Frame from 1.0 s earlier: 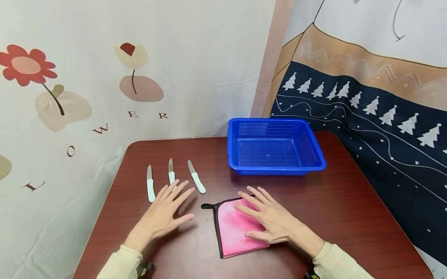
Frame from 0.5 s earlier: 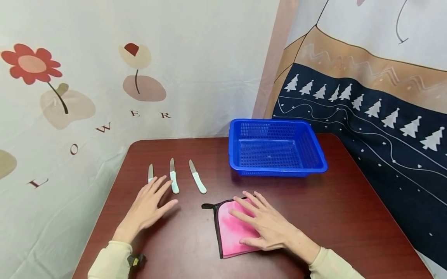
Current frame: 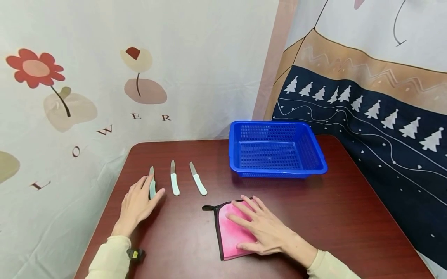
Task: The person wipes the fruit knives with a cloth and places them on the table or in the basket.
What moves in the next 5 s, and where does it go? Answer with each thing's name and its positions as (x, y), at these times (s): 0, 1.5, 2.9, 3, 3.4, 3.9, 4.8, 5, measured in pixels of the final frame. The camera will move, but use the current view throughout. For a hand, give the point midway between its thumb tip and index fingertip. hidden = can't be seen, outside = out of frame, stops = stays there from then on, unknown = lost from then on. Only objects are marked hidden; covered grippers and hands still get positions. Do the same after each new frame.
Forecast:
fruit knife with mint handle: (152, 184) (151, 183) (172, 166) (177, 165) (196, 167) (220, 170) (228, 176) (231, 175)
pink cloth with black trim: (238, 229) (238, 229) (242, 221) (243, 217) (248, 193) (247, 168) (245, 171) (250, 169)
left hand: (151, 182) (141, 193) (162, 171) (166, 171) (184, 171) (207, 172) (218, 177) (218, 178)
right hand: (225, 232) (221, 236) (231, 219) (232, 214) (240, 190) (240, 173) (238, 175) (244, 174)

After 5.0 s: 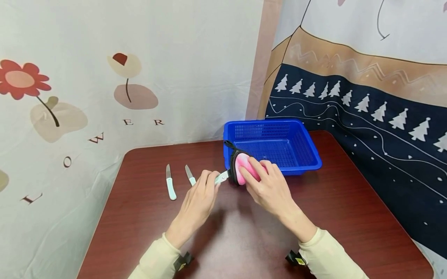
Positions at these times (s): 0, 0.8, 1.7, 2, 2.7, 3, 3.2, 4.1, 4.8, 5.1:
pink cloth with black trim: (244, 169) (253, 165) (232, 174) (236, 172) (257, 161) (244, 167) (235, 174) (239, 170) (260, 158) (260, 156)
right hand: (239, 174) (245, 172) (225, 179) (230, 176) (249, 166) (237, 174) (229, 179) (233, 175) (251, 164) (252, 163)

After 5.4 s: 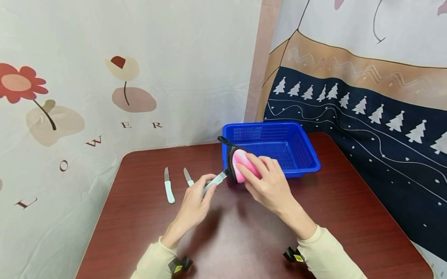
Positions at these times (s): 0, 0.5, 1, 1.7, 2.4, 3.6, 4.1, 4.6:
fruit knife with mint handle: (219, 178) (210, 183) (216, 181) (218, 176) (211, 183) (218, 180) (212, 180) (219, 180)
pink cloth with black trim: (242, 166) (228, 179) (235, 175) (257, 164) (229, 178) (254, 164) (269, 162) (255, 167)
right hand: (235, 173) (224, 183) (229, 178) (248, 168) (225, 182) (247, 168) (260, 168) (246, 173)

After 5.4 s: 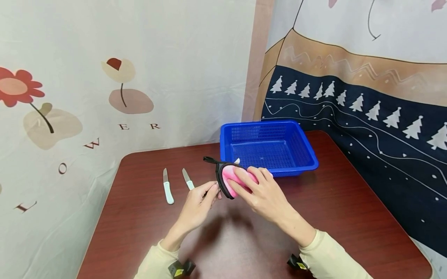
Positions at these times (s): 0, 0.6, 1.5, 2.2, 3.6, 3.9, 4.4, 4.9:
pink cloth with black trim: (233, 180) (249, 166) (238, 175) (239, 175) (237, 175) (230, 182) (237, 175) (252, 165)
right hand: (229, 184) (241, 170) (233, 180) (233, 179) (232, 180) (226, 185) (231, 178) (243, 169)

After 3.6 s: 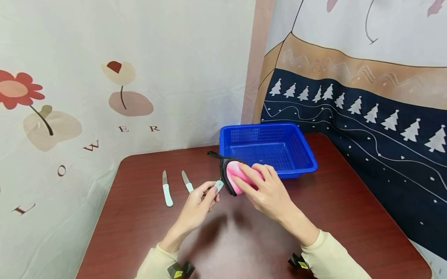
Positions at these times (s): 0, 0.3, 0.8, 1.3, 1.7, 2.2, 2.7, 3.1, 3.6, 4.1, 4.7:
pink cloth with black trim: (237, 177) (230, 184) (236, 177) (251, 167) (258, 164) (231, 185) (234, 181) (245, 173) (261, 165) (234, 182) (232, 182)
right hand: (232, 182) (225, 187) (231, 180) (243, 171) (249, 171) (226, 190) (229, 184) (237, 177) (251, 170) (230, 186) (227, 185)

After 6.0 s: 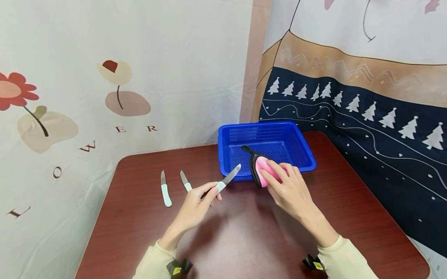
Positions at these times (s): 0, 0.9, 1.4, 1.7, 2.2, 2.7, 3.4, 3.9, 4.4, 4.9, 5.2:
fruit knife with mint handle: (223, 184) (229, 161) (236, 151) (246, 144) (256, 142) (250, 162) stops
pink cloth with black trim: (266, 171) (278, 194) (274, 202) (273, 202) (272, 203) (273, 204) (270, 204) (266, 204) stops
left hand: (214, 190) (220, 163) (230, 151) (238, 145) (248, 143) (249, 140) (231, 150) (205, 163) (186, 179) (183, 185) (185, 190)
right hand: (260, 177) (270, 198) (266, 206) (266, 206) (265, 207) (266, 208) (263, 209) (259, 208) stops

